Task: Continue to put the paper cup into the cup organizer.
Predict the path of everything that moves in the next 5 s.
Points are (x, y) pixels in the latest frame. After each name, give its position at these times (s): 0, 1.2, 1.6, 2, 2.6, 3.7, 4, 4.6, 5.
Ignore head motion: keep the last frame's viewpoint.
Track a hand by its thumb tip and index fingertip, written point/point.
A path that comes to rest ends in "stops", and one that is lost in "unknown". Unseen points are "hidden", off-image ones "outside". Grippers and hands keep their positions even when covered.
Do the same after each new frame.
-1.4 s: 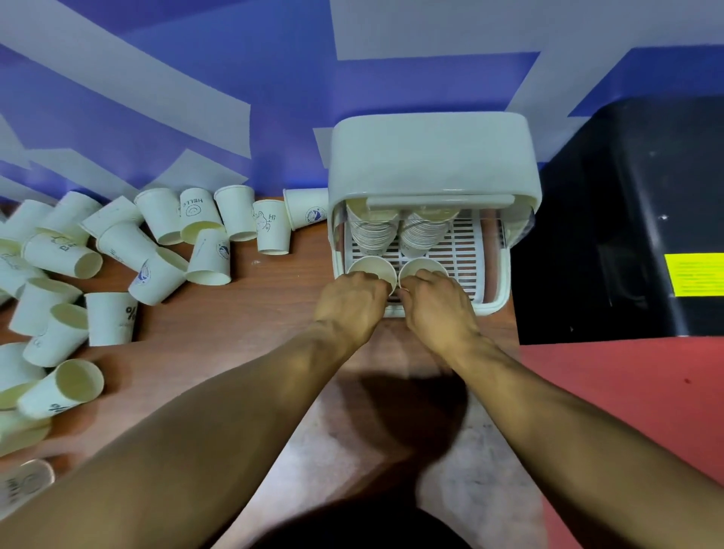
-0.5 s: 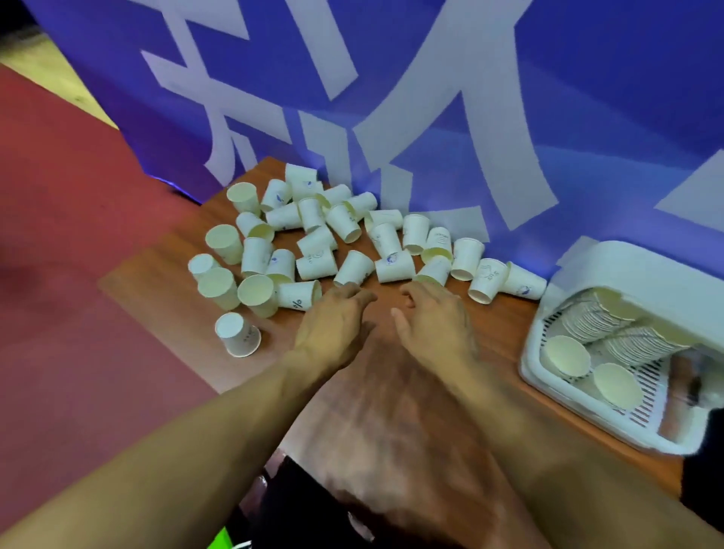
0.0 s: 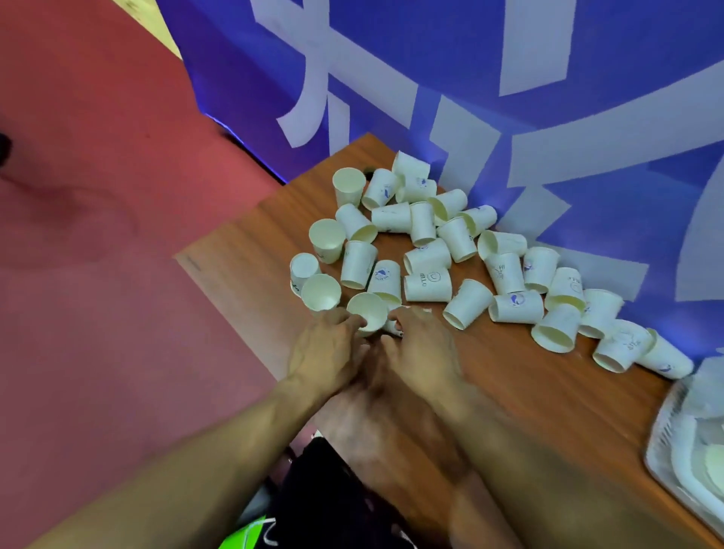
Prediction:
white paper cup with hello print: hidden (412, 340) (575, 404) outside outside (723, 468) outside outside outside
white paper cup: (366, 312) (451, 303) (620, 393) outside outside outside outside outside outside
left hand: (366, 344)/(363, 322) (420, 360)/(399, 337) (615, 448)/(575, 418) outside outside outside outside (690, 460)/(696, 442) (469, 390)/(467, 365)
right hand: (384, 333)/(388, 312) (456, 333)/(459, 334) (616, 427)/(613, 416) outside outside outside outside (716, 483)/(711, 456) (508, 401)/(509, 369)

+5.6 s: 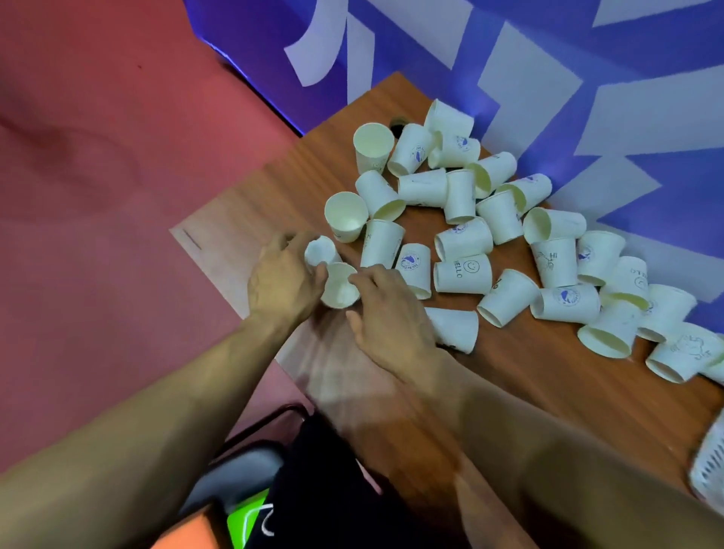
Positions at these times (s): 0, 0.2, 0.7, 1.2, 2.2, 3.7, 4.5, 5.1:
white paper cup with black lettering: (321, 252) (323, 253) (327, 260) (352, 293) outside outside outside outside
white paper cup: (339, 285) (334, 289) (342, 301) (366, 325) outside outside outside outside
left hand: (318, 262)/(314, 234) (329, 254)/(325, 226) (340, 245)/(327, 253) (361, 294)/(337, 284) outside outside outside (568, 407)/(542, 377)
right hand: (353, 311)/(355, 282) (339, 303)/(336, 258) (337, 316)/(344, 263) (363, 347)/(365, 292) outside outside outside (610, 444)/(614, 406)

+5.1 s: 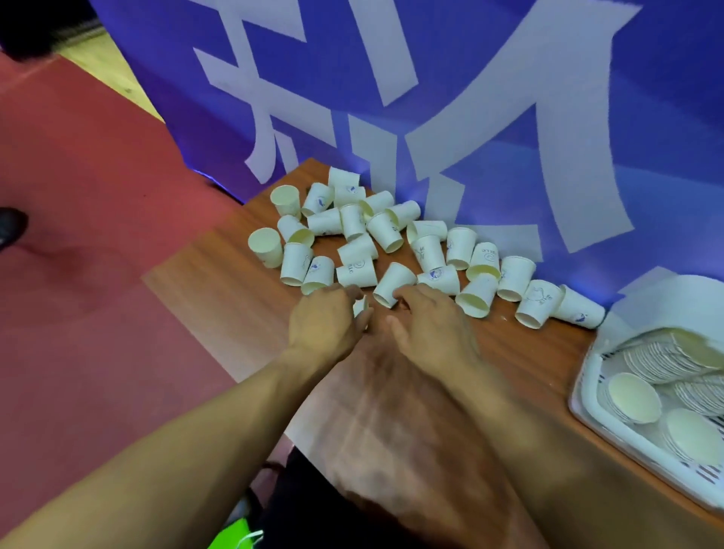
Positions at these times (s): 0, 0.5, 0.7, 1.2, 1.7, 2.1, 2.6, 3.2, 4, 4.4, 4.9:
white paper cup: (266, 247) (266, 247) (267, 245) (280, 257) (274, 234) (388, 248) (641, 359) (643, 390) (631, 393) stops
white paper cup with black print: (295, 263) (295, 263) (295, 263) (287, 269) (298, 232) (430, 253) outside (706, 428) (684, 429) (694, 438) (694, 438)
left hand: (372, 304)/(362, 294) (275, 252)/(275, 244) (261, 246)/(262, 236) (264, 261)/(259, 266) (264, 244)/(259, 245) (385, 268)/(384, 265) (650, 398)/(655, 388) (651, 413)/(651, 411) (652, 415)/(644, 412) (642, 401)/(643, 386) (432, 314)/(427, 297)
right hand: (390, 314)/(395, 294) (292, 263)/(301, 246) (282, 263)/(293, 240) (281, 267)/(287, 247) (292, 235)/(293, 227) (416, 271)/(417, 261) outside (698, 443)/(694, 431) (666, 431)/(669, 426) (659, 397)/(669, 378) (456, 320)/(466, 293)

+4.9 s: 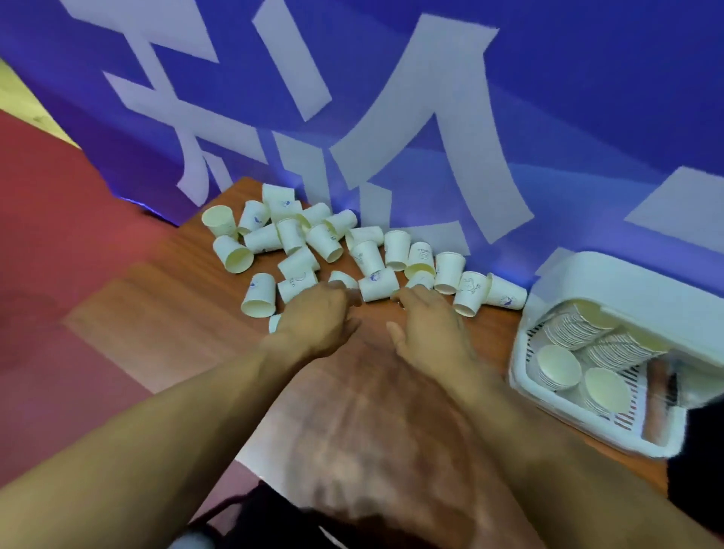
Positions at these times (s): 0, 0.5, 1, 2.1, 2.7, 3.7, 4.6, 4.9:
white paper cup: (219, 222) (219, 222) (222, 222) (235, 215) (403, 267) (561, 352) (560, 365) (562, 367)
white paper cup with black print: (233, 254) (233, 254) (239, 258) (259, 238) (438, 294) (616, 385) (602, 383) (606, 388)
left hand: (364, 315)/(360, 299) (232, 255)/(236, 246) (202, 230)/(212, 220) (208, 220)/(219, 224) (395, 294)/(399, 287) (572, 372)/(573, 369) (565, 383)/(570, 361) (499, 354)/(504, 328)
right hand: (386, 318)/(393, 291) (245, 257)/(252, 243) (212, 246)/(227, 251) (235, 237)/(238, 234) (421, 311)/(423, 301) (612, 400)/(611, 388) (583, 386)/(591, 376) (514, 354)/(523, 340)

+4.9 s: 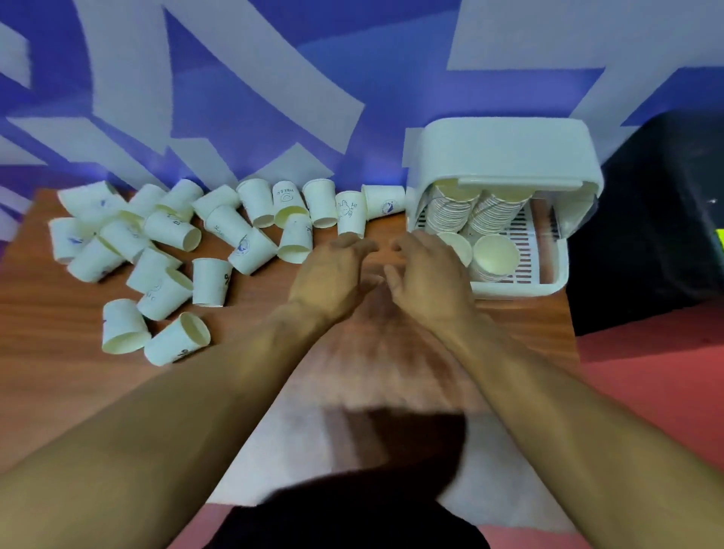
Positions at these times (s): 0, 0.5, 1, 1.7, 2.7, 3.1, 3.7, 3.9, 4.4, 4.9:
white paper cup with blue logo: (123, 326) (123, 326) (128, 321) (128, 315) (122, 322) (112, 293) (282, 231) (387, 220) (452, 229) (447, 248)
white paper cup with hello smiley: (165, 294) (165, 294) (165, 294) (156, 300) (129, 302) (131, 285) (341, 237) (462, 233) (527, 233) (497, 250)
left hand: (379, 277)/(375, 246) (154, 312)/(140, 291) (89, 341)/(94, 307) (77, 333)/(88, 312) (91, 343)/(94, 344) (78, 316)/(80, 315) (281, 262)/(279, 263) (388, 262)/(386, 262) (455, 254)/(464, 251) (452, 265)/(459, 267)
right hand: (392, 270)/(395, 251) (155, 311)/(155, 286) (125, 305)/(131, 285) (143, 302)/(147, 281) (118, 307)/(107, 295) (122, 295)/(110, 268) (338, 267)/(329, 244) (454, 265)/(447, 245) (525, 260)/(515, 241) (484, 270)/(483, 262)

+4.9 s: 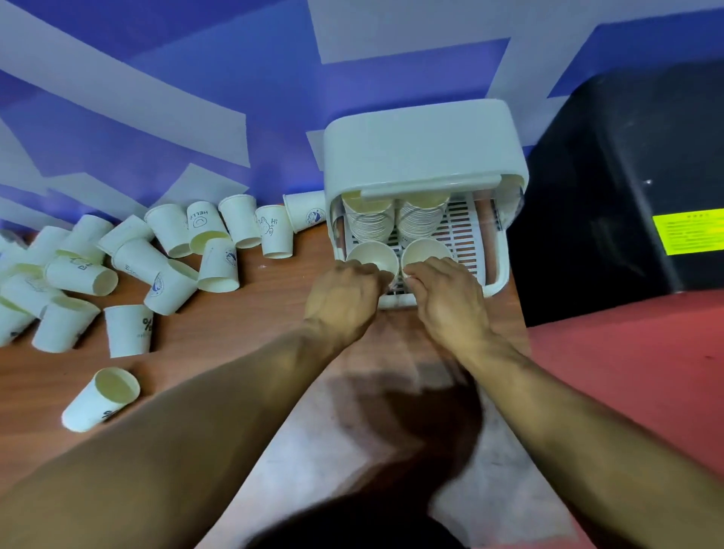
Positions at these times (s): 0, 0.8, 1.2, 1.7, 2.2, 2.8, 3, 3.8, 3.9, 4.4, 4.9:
white paper cup with black print: (101, 398) (101, 398) (101, 398) (101, 398) (110, 389) (84, 387) (79, 360) (324, 242) (344, 236) (373, 256) (374, 259)
white paper cup with percent sign: (129, 329) (129, 329) (129, 329) (129, 329) (123, 329) (126, 336) (121, 322) (418, 226) (432, 222) (432, 250) (427, 257)
left hand: (374, 286)/(384, 285) (382, 308)/(382, 294) (335, 305)/(336, 292) (133, 408)/(135, 390) (67, 416)/(85, 377) (32, 385)/(43, 380) (26, 371)/(32, 375) (333, 283)/(338, 267) (353, 271)/(361, 256) (389, 272)/(386, 273) (398, 268)/(387, 280)
right hand: (412, 283)/(411, 275) (409, 278)/(407, 276) (367, 301)/(367, 287) (170, 387)/(165, 366) (75, 346)/(73, 311) (72, 337)/(77, 337) (54, 335)/(63, 321) (387, 267)/(389, 252) (412, 258)/(412, 245) (416, 270)/(421, 266) (408, 267)/(411, 274)

